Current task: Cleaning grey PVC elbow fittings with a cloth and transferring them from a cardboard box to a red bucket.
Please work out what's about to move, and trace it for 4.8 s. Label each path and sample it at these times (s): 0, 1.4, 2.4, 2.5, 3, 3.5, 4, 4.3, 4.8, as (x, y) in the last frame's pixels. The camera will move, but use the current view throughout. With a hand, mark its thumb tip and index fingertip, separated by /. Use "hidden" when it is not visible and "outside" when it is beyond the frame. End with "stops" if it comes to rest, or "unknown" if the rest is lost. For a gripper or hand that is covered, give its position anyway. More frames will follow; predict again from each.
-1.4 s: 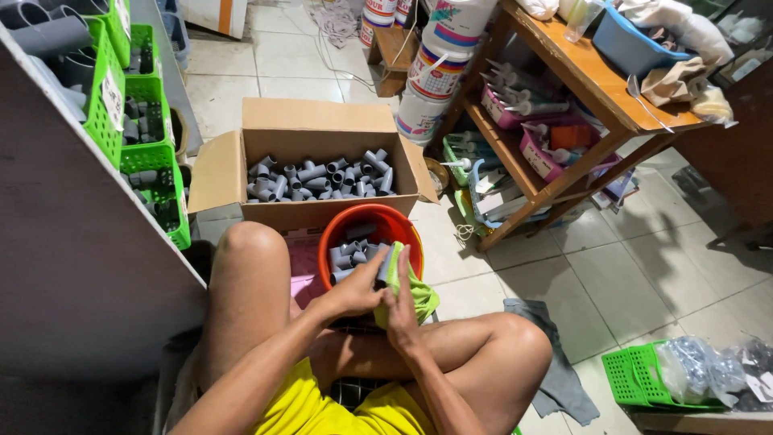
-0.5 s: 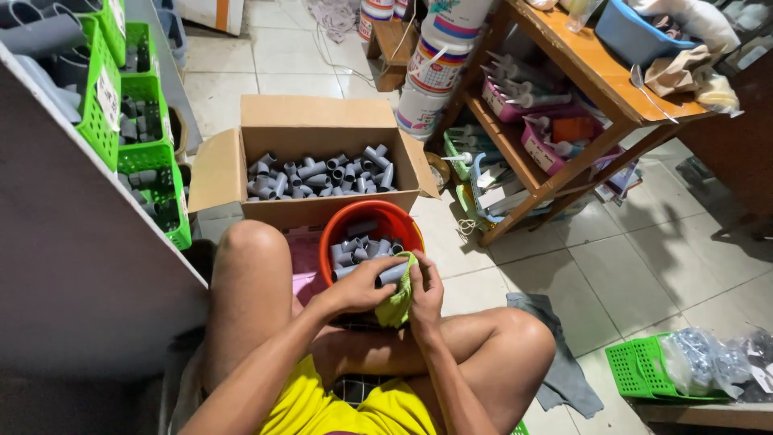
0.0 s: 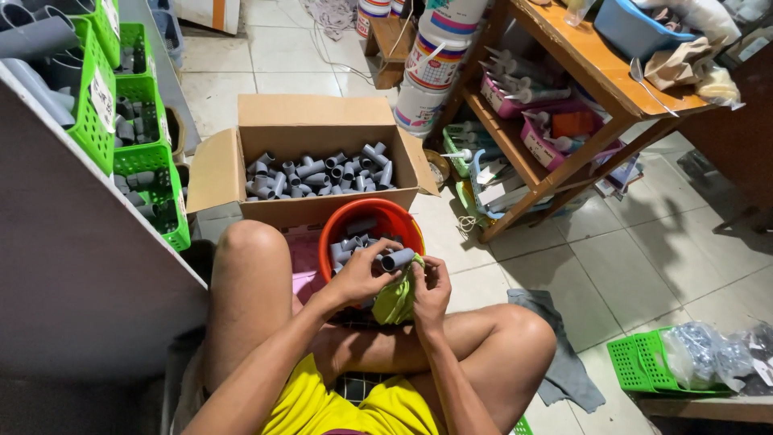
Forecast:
grey PVC pipe fitting: (396, 260) (399, 268) (392, 256) (393, 254) (393, 264) (392, 269) (394, 278) (388, 270) (396, 280)
left hand: (396, 270)/(401, 245) (387, 281)/(405, 250) (382, 275)/(396, 245) (380, 276)/(396, 247) (383, 283)/(403, 255) (381, 281)/(401, 251) (381, 284)/(402, 260) (377, 281)/(399, 257) (381, 289)/(404, 266)
right hand: (413, 264)/(416, 258) (414, 270)/(414, 260) (410, 273)/(406, 265) (409, 273)/(406, 266) (411, 272)/(412, 265) (404, 270)/(407, 262) (406, 272)/(409, 262) (401, 276)/(401, 264) (410, 273)/(412, 262)

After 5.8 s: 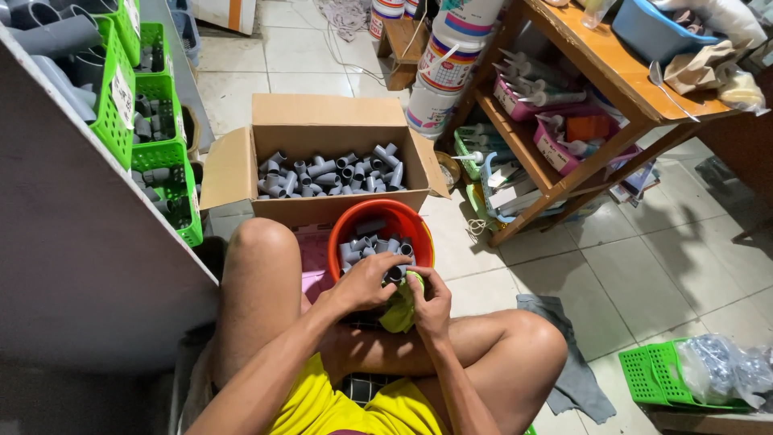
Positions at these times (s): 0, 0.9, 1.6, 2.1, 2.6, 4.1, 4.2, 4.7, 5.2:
left hand: (390, 285)/(411, 259) (390, 287)/(405, 263) (390, 290)/(402, 268) (389, 292)/(400, 270) (386, 292)/(398, 271) (393, 283)/(399, 258) (393, 283)/(404, 258) stops

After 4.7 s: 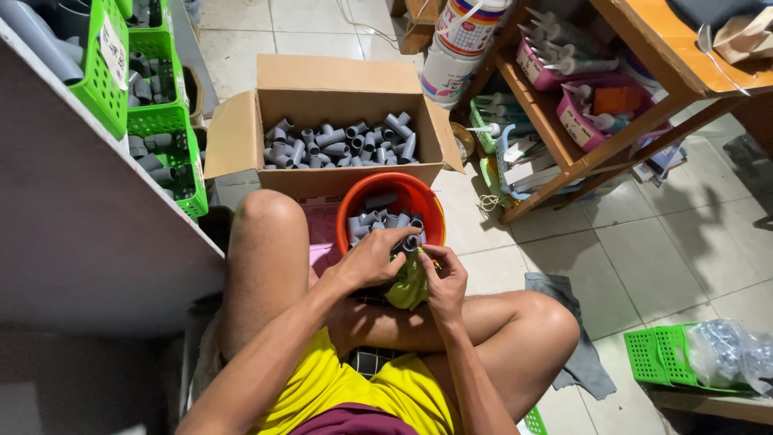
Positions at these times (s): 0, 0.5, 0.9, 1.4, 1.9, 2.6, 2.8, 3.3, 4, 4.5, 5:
left hand: (398, 254)/(417, 231) (397, 255)/(418, 233) (397, 257)/(416, 234) (398, 258)/(413, 236) (397, 262)/(409, 240) (396, 265)/(407, 248) (396, 262)/(407, 243) stops

